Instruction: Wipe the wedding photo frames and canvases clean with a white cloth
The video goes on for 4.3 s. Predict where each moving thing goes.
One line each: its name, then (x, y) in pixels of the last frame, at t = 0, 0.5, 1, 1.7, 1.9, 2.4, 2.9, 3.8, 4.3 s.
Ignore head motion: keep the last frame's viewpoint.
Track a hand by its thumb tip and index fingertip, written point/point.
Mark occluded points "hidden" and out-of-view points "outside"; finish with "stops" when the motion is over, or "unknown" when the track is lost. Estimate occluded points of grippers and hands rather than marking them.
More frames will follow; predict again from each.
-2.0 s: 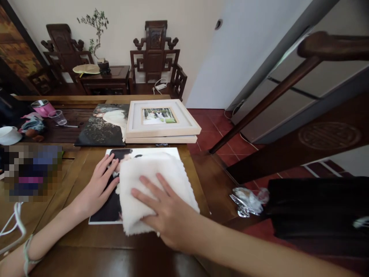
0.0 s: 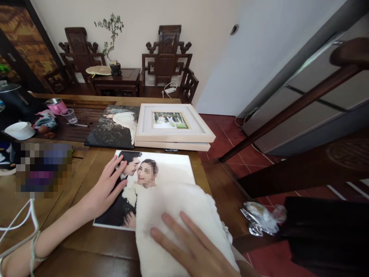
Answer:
white cloth: (180, 231) (181, 181) (173, 210) (176, 228) (167, 207) (187, 200) (170, 174) (162, 175) (152, 213)
left hand: (124, 181)/(130, 161) (126, 182)/(131, 162) (125, 182)/(132, 163) (127, 180)/(134, 162) (127, 179)/(133, 162) (127, 180)/(133, 163) (126, 178)/(132, 160) (125, 176)/(130, 158) (118, 176)/(125, 158)
right hand: (178, 259)/(160, 254) (184, 207)/(161, 197) (183, 248)/(159, 245) (177, 269)/(170, 271) (173, 240)/(160, 239) (183, 234)/(172, 230) (166, 197)/(149, 186) (157, 196)/(141, 186) (142, 255)/(130, 248)

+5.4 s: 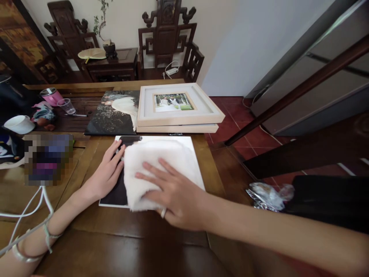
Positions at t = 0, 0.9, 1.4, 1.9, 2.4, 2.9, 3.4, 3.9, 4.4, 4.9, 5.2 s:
white cloth: (160, 174) (150, 214) (159, 174) (167, 165) (169, 206) (193, 156) (193, 189) (195, 160) (187, 203) (194, 183) (190, 216)
left hand: (123, 164)/(128, 145) (115, 172)/(120, 152) (117, 166)/(122, 148) (120, 165)/(126, 146) (123, 165)/(128, 146) (125, 164)/(129, 146) (127, 164)/(132, 146) (126, 165)/(131, 146) (125, 165)/(130, 148) stops
right hand: (160, 206)/(141, 199) (142, 274)/(126, 251) (159, 209)/(142, 201) (172, 192)/(152, 187) (172, 255)/(151, 243) (195, 183)/(173, 176) (209, 225)/(179, 221) (201, 184)/(175, 179) (205, 248)/(170, 239) (203, 222)/(170, 210) (219, 264)/(172, 252)

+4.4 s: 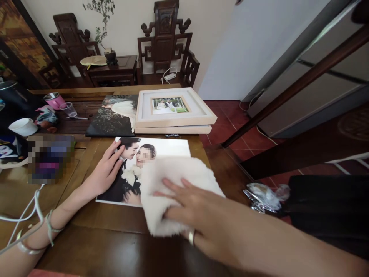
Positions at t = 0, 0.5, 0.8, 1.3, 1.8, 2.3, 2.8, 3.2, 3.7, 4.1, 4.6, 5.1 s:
white cloth: (178, 193) (184, 176) (180, 205) (178, 147) (179, 211) (175, 154) (165, 197) (168, 155) (163, 180) (167, 163) (156, 163) (157, 188)
right hand: (191, 230)/(161, 224) (191, 210)/(163, 201) (203, 244)/(163, 236) (189, 168)/(163, 163) (207, 245)/(163, 241) (183, 176)/(159, 172) (177, 229)/(145, 224) (173, 178)/(149, 173) (173, 206)/(143, 201) (169, 190)/(146, 183) (162, 186)/(137, 180) (152, 220)/(133, 210)

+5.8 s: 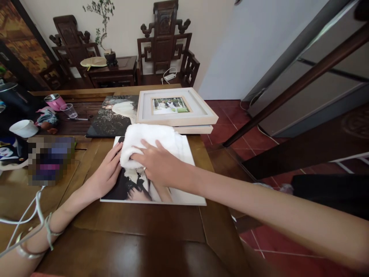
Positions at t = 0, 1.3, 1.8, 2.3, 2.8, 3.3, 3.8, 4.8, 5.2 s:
white cloth: (155, 147) (154, 198) (137, 142) (169, 148) (174, 212) (181, 148) (185, 221) (176, 190) (182, 148)
left hand: (121, 165)/(129, 149) (118, 156)/(126, 145) (122, 162)/(129, 155) (123, 162)/(128, 153) (127, 165)/(129, 151) stops
right hand: (150, 164)/(131, 159) (162, 229)/(135, 231) (137, 151)/(128, 154) (173, 153)/(161, 157) (208, 253)/(161, 241) (190, 164)/(175, 167) (217, 263)/(166, 251) (199, 226)/(159, 217) (195, 166)/(171, 165)

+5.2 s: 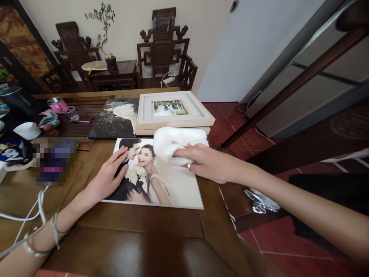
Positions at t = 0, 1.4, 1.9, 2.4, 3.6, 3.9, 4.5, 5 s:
white cloth: (182, 148) (183, 201) (180, 156) (174, 175) (171, 152) (172, 159) (163, 161) (164, 181)
right hand: (193, 164)/(171, 164) (213, 223)/(175, 222) (184, 178)/(163, 174) (184, 203)/(157, 199) (174, 170)/(154, 167) (176, 183)/(156, 178) (165, 180)/(146, 176) (166, 212)/(144, 204)

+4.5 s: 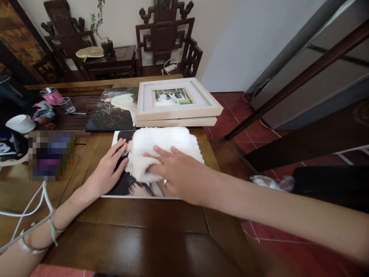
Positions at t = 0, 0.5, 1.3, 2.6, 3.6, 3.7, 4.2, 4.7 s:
white cloth: (165, 155) (166, 177) (160, 149) (150, 193) (142, 136) (152, 137) (184, 163) (181, 150)
left hand: (128, 159)/(131, 143) (128, 158)/(130, 143) (125, 157)/(129, 142) (106, 147)/(122, 136) (125, 158)/(131, 146) (124, 158)/(129, 145) (125, 157)/(127, 143) (127, 159)/(129, 143)
right hand: (168, 176)/(145, 172) (169, 211)/(144, 202) (160, 174)/(140, 167) (152, 229)/(141, 231) (142, 149)/(134, 154) (153, 151)/(147, 156) (193, 193)/(169, 192) (194, 168)/(170, 168)

